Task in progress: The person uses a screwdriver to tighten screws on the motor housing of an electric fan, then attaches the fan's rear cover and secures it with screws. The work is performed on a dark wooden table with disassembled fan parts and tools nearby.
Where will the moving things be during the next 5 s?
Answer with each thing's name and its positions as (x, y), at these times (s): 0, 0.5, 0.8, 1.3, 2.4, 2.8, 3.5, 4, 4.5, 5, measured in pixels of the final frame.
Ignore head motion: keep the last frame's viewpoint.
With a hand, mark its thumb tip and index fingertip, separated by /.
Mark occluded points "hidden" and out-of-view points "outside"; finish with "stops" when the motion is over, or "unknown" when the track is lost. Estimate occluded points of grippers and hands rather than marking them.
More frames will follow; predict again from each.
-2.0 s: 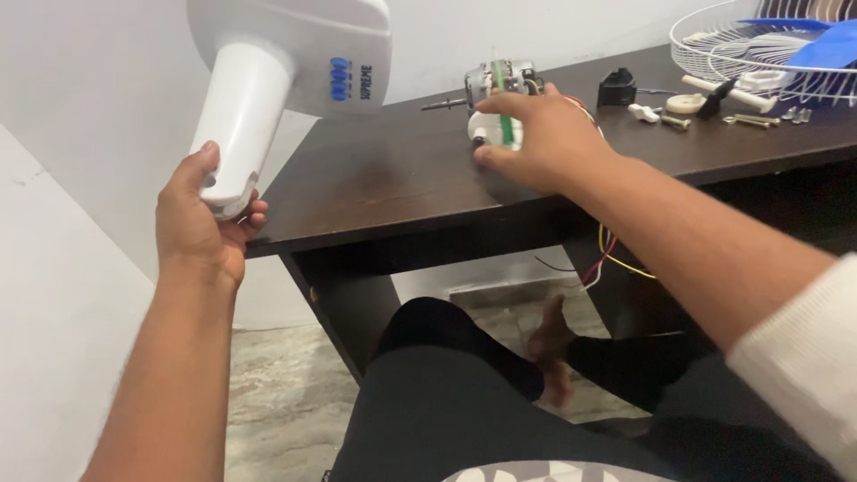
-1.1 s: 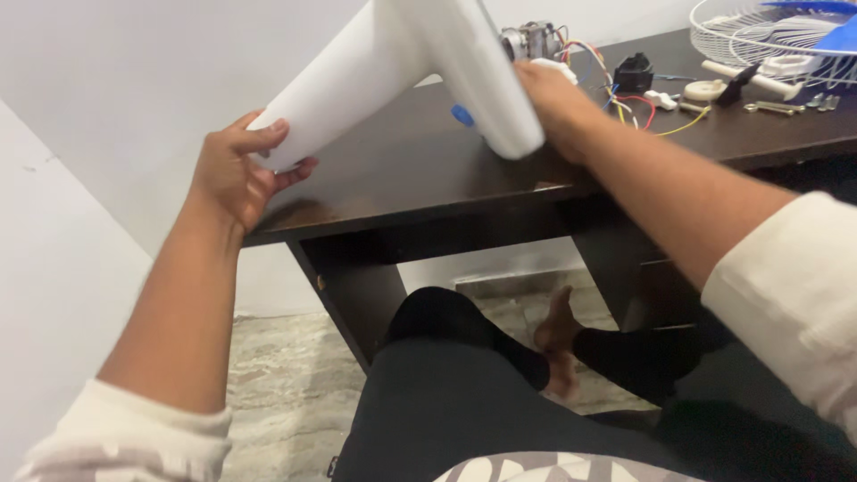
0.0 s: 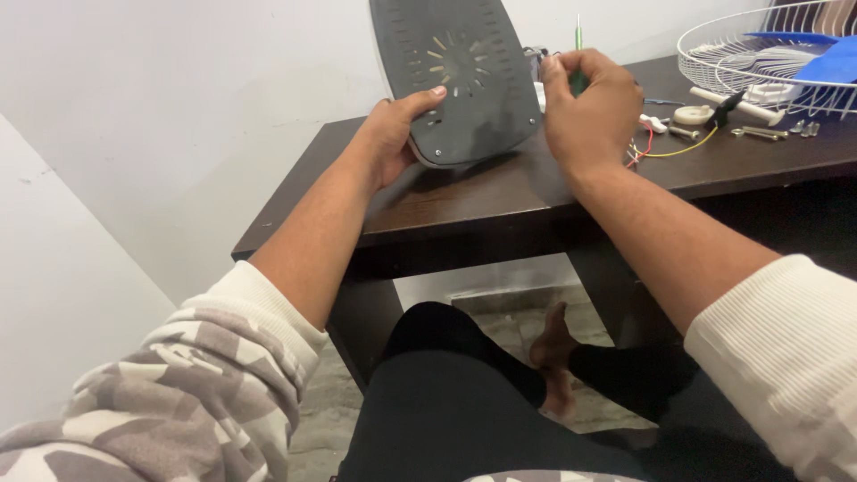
white fan base with grey vented bottom plate: (453, 78) (441, 68) (434, 65) (438, 64) (441, 64) (445, 63) (433, 64) stops
green-handled screwdriver: (578, 67) (488, 144) (480, 158) (480, 158) (483, 159) (475, 161) (475, 155) (483, 151) (492, 147) (494, 147)
left hand: (437, 88)/(446, 104) (433, 96)/(431, 100) (431, 99)/(429, 105) (435, 103)/(433, 99) (438, 104)/(429, 104) (438, 106)/(430, 101) (433, 103)/(426, 104) stops
right hand: (541, 65)/(550, 74) (482, 143)/(483, 148) (486, 146)/(484, 164) (484, 144)/(478, 166) (488, 141)/(484, 168) (474, 150)/(484, 173) (471, 137)/(489, 155) (462, 157)/(472, 149) (466, 151)/(477, 150) (472, 155)/(476, 153)

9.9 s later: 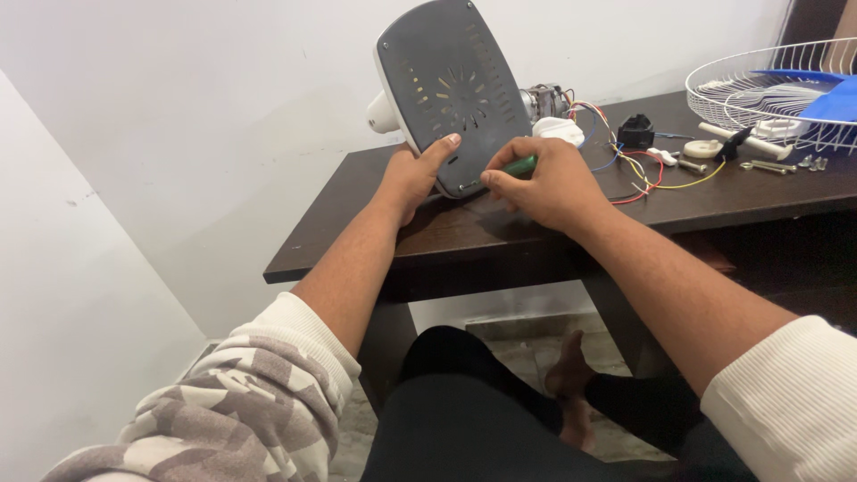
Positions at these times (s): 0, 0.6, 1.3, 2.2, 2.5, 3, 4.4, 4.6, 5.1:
green-handled screwdriver: (509, 170) (508, 169) (513, 175) (521, 153) (484, 170) (481, 173) stops
right hand: (486, 178)/(494, 179) (485, 181)/(492, 179) (486, 181)/(490, 184) (490, 146)/(500, 147) (459, 183)/(479, 177) (462, 191)/(481, 181) stops

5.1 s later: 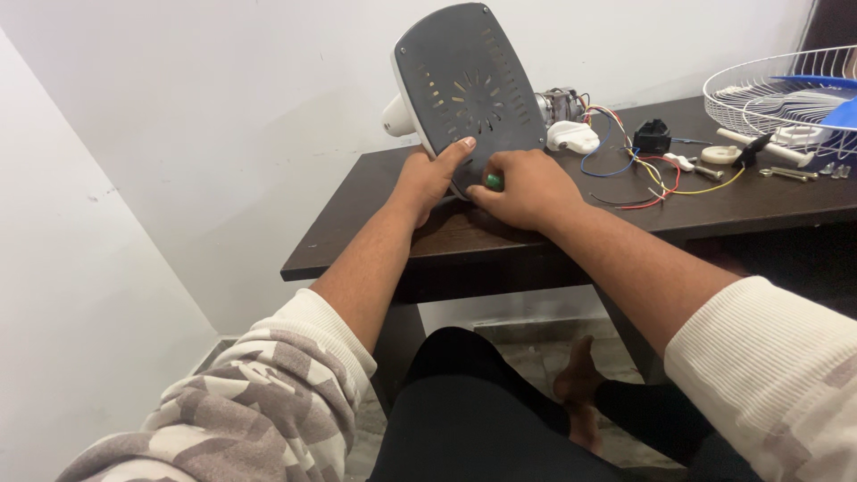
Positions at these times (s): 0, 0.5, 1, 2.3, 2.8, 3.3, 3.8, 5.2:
green-handled screwdriver: (494, 181) (492, 184) (499, 177) (569, 156) outside outside outside (613, 141)
right hand: (476, 195)/(496, 187) (479, 198)/(494, 187) (487, 184)/(497, 178) (548, 155)/(543, 138) (835, 165)/(846, 163) (833, 179)/(841, 176) (831, 173)/(849, 155) (592, 137)/(592, 147)

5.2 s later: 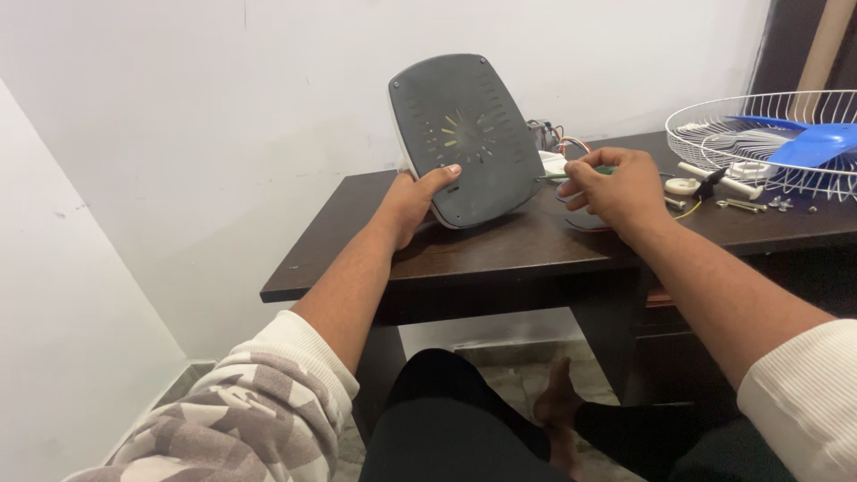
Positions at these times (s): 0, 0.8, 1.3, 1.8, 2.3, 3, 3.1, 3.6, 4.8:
green-handled screwdriver: (589, 171) (586, 172) (576, 178) (574, 182) (582, 178) (576, 172) (574, 175) (581, 177) (577, 184)
left hand: (454, 169)/(444, 174) (460, 182)/(455, 166) (459, 187)/(453, 168) (453, 186)/(447, 173) (451, 184)/(446, 169) (450, 184)/(447, 166) (449, 184)/(446, 166) (455, 189)/(453, 170) (459, 195)/(449, 170)
right hand: (570, 167)/(571, 176) (567, 164)/(571, 177) (552, 164)/(568, 174) (551, 180)/(567, 183) (556, 170)/(550, 177) (550, 182)/(560, 183) (550, 189)/(557, 184) (563, 156)/(568, 185) (557, 187)/(564, 181)

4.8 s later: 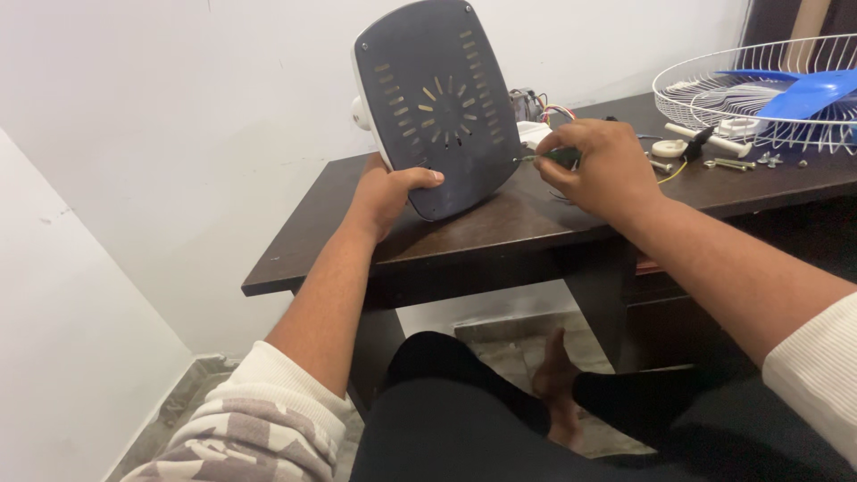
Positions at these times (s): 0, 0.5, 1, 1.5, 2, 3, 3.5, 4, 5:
right hand: (536, 162)/(544, 154) (540, 156)/(552, 152) (553, 151)/(565, 148) (551, 143)/(561, 150) (543, 150)/(562, 163) (542, 153)/(560, 161) (539, 162)/(550, 160) (538, 160)/(544, 156) (535, 165)/(542, 158)

